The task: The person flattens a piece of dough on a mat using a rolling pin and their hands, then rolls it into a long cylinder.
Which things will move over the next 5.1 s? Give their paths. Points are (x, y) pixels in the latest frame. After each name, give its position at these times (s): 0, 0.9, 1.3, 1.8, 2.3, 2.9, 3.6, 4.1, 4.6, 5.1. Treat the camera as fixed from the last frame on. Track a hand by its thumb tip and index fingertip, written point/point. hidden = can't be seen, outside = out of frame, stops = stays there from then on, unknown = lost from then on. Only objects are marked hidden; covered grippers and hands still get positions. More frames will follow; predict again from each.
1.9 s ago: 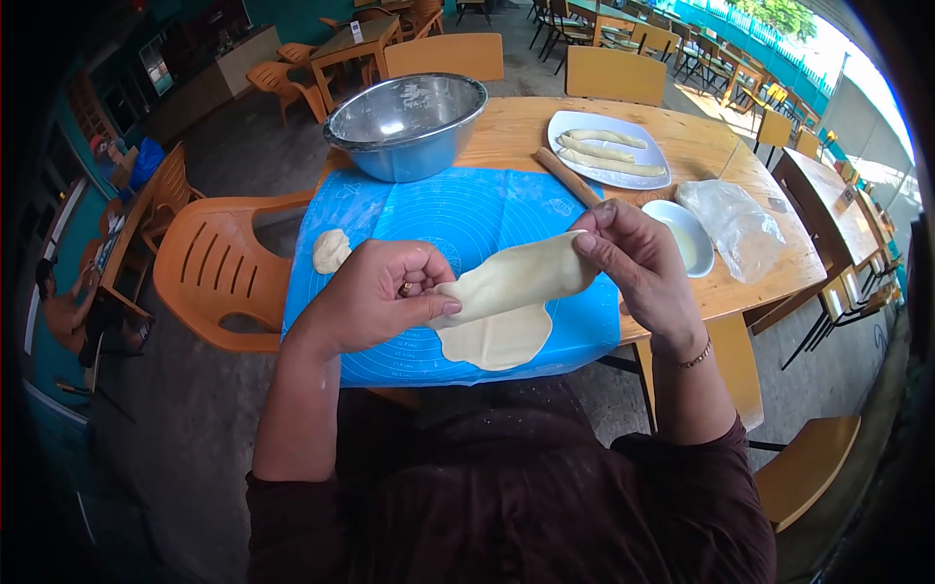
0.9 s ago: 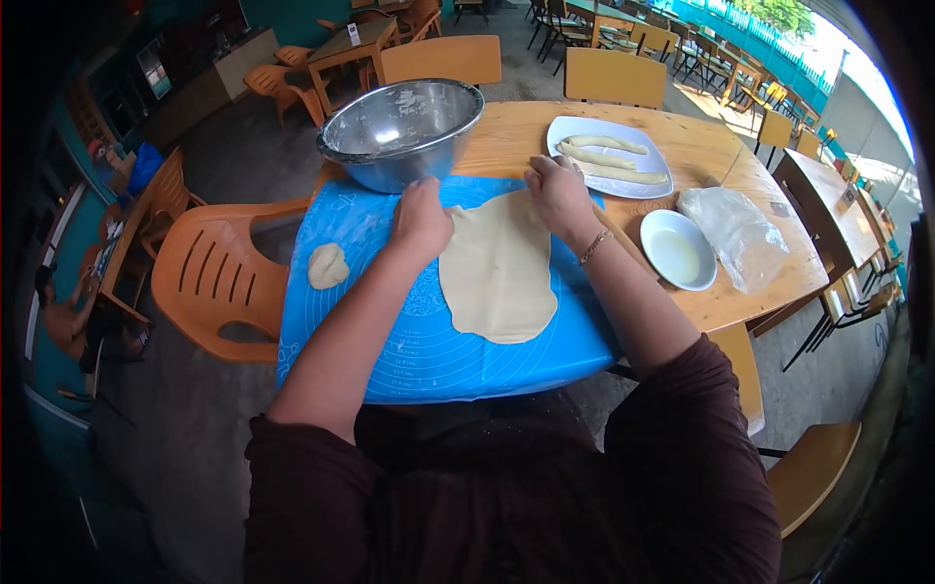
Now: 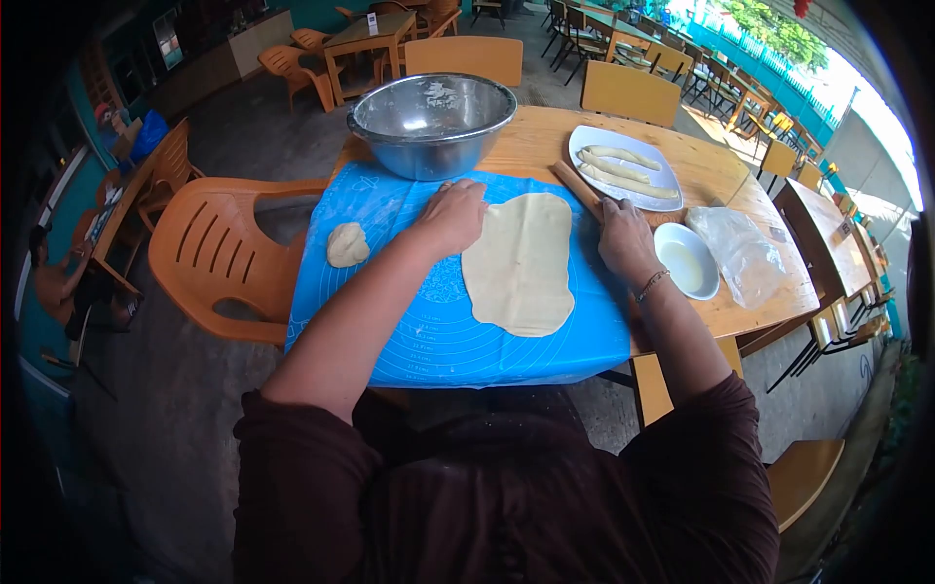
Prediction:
wooden rolling pin: (596, 207) (520, 276) (534, 297) (511, 311) (483, 362) (495, 378) (535, 263) (502, 264) (432, 309) (452, 342)
left hand: (485, 206)/(475, 196) (456, 170)/(457, 175) (510, 248)/(490, 225) (490, 290)/(480, 250) (463, 367)/(462, 310) (425, 379)/(444, 352) (554, 212)/(541, 199) (528, 234)/(514, 208) (457, 305)/(453, 260) (461, 286)/(464, 265)
right hand: (611, 223)/(608, 207) (558, 282)/(541, 260) (536, 233)/(542, 206) (514, 292)/(537, 242) (503, 361)/(530, 288) (585, 389)/(581, 357) (555, 264)/(568, 249) (500, 268)/(529, 214) (437, 352)/(466, 279) (490, 347)/(468, 296)

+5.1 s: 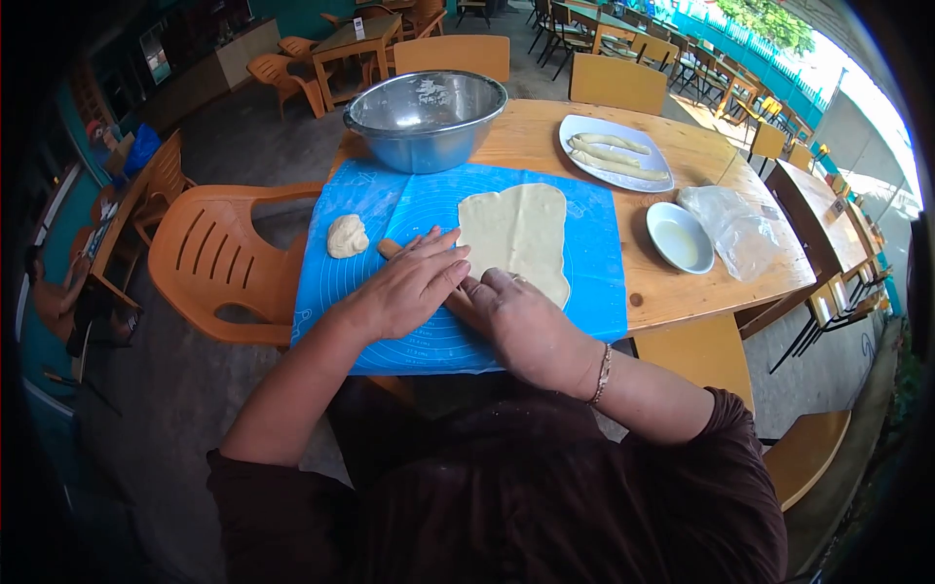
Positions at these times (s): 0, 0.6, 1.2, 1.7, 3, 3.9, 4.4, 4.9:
wooden rolling pin: (459, 304) (466, 306) (527, 223) (523, 203) (523, 251) (506, 305) (502, 335) (599, 221)
left hand: (462, 267)/(464, 250) (444, 308)/(453, 279) (511, 226)/(506, 205) (520, 181)/(502, 167) (501, 298)/(499, 248) (519, 334)/(485, 260) (492, 385)/(485, 313) (506, 177)/(502, 175)
right hand: (494, 326)/(469, 278) (502, 337)/(518, 314) (559, 234)/(559, 222) (531, 185)/(546, 158) (542, 308)/(554, 255) (514, 329)/(531, 261) (544, 368)/(518, 319) (618, 256)/(608, 222)

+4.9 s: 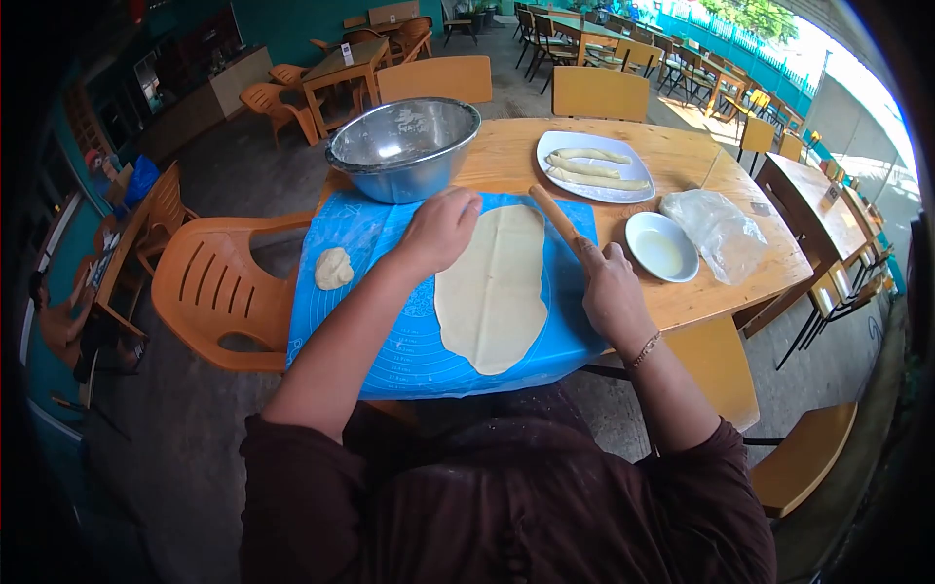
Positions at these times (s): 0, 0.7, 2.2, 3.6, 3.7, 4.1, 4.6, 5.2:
flat dough sheet: (492, 289) (492, 287) (445, 322) (480, 282) (482, 282) (486, 280) (486, 278) (460, 268)
left hand: (477, 203)/(476, 201) (522, 209)/(508, 203) (396, 275)/(370, 245) (422, 311)/(405, 304) (428, 308)/(412, 305) (432, 307)/(416, 287) (429, 305)/(414, 270) (459, 318)/(434, 281)
right hand: (595, 271)/(583, 239) (583, 243)/(583, 216) (534, 317)/(525, 322) (550, 338)/(544, 316) (555, 339)/(548, 318) (561, 332)/(559, 318) (638, 239)/(648, 241) (560, 264)/(547, 252)

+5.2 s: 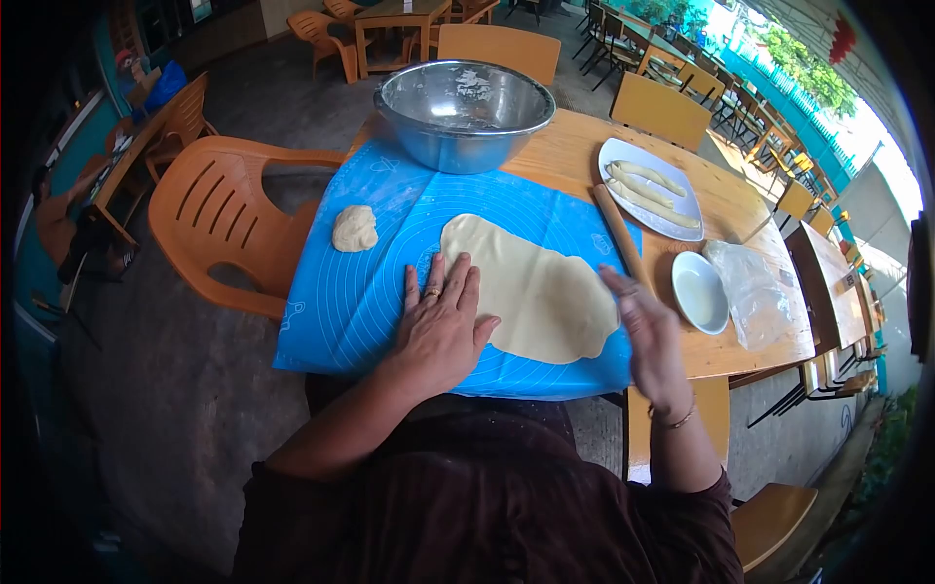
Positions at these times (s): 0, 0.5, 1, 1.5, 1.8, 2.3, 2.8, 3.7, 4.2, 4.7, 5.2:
left hand: (488, 318)/(468, 270) (446, 309)/(441, 254) (441, 300)/(405, 241) (496, 339)/(486, 282) (474, 334)/(471, 276) (477, 335)/(474, 279) (475, 336)/(474, 280) (460, 309)/(456, 251) (498, 334)/(481, 279) (466, 316)/(452, 245) (479, 325)/(449, 247)
right hand: (620, 298)/(603, 276) (464, 367)/(459, 301) (430, 289)/(446, 230) (559, 359)/(593, 300) (482, 304)/(487, 249) (561, 354)/(595, 293) (697, 293)/(697, 294) (579, 320)/(566, 304) (560, 393)/(583, 339) (455, 322)/(478, 261) (504, 317)/(515, 257)

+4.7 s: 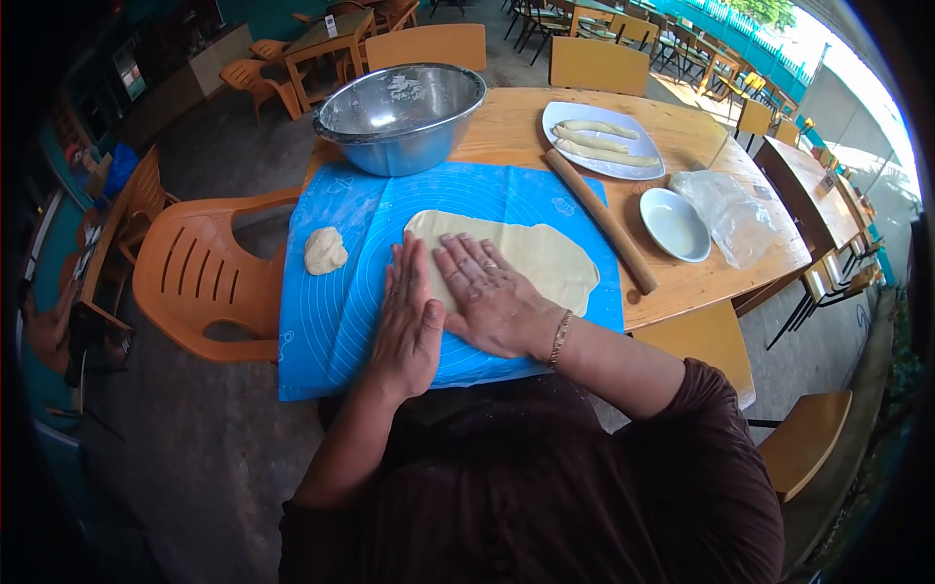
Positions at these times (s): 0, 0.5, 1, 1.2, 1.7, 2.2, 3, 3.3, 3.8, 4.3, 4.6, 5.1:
clear plastic bag of flour: (726, 215) (726, 215) (726, 215) (726, 215) (726, 215) (710, 201) (718, 208) (729, 213) (735, 227) stops
left hand: (439, 302)/(413, 240) (455, 307)/(411, 243) (477, 314)/(437, 257) (492, 336)/(457, 277) (486, 338)/(458, 278) (486, 335)/(456, 276) (485, 332)/(453, 277) (485, 332)/(448, 275) (452, 305)/(409, 251) (463, 308)/(432, 258) (471, 313)/(440, 274) (437, 306)/(421, 261)
right hand: (437, 314)/(445, 250) (482, 296)/(477, 236) (552, 298)/(567, 241) (563, 346)/(577, 284) (757, 247)/(753, 248) (700, 188)/(694, 183) (716, 199)/(708, 196) (762, 234)/(752, 225) (490, 309)/(495, 266) (465, 274)/(481, 221) (539, 352)/(549, 292) (545, 311)/(556, 264)

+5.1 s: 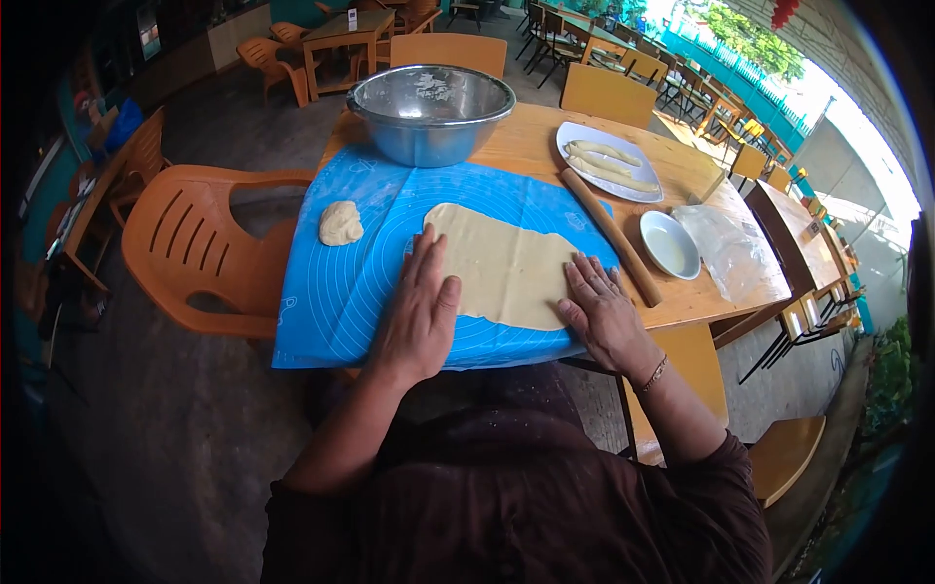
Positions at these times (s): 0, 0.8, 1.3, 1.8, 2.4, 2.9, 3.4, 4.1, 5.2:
flat dough sheet: (507, 269) (520, 273) (524, 270) (522, 267) (526, 262) stops
left hand: (463, 283)/(444, 243) (465, 323)/(464, 305) (469, 322)/(468, 309) (508, 332)/(503, 304) (510, 321)/(501, 309) (507, 307)/(503, 300) (524, 382)/(511, 324) (508, 332)/(516, 302) (452, 322)/(457, 300)
right hand: (553, 307)/(564, 266) (594, 339)/(593, 308) (569, 331)/(562, 314) (564, 311)/(568, 302) (537, 320)/(550, 311) (534, 331)/(531, 304) (529, 342)/(532, 312) (545, 329)/(547, 301) (498, 322)/(503, 311)

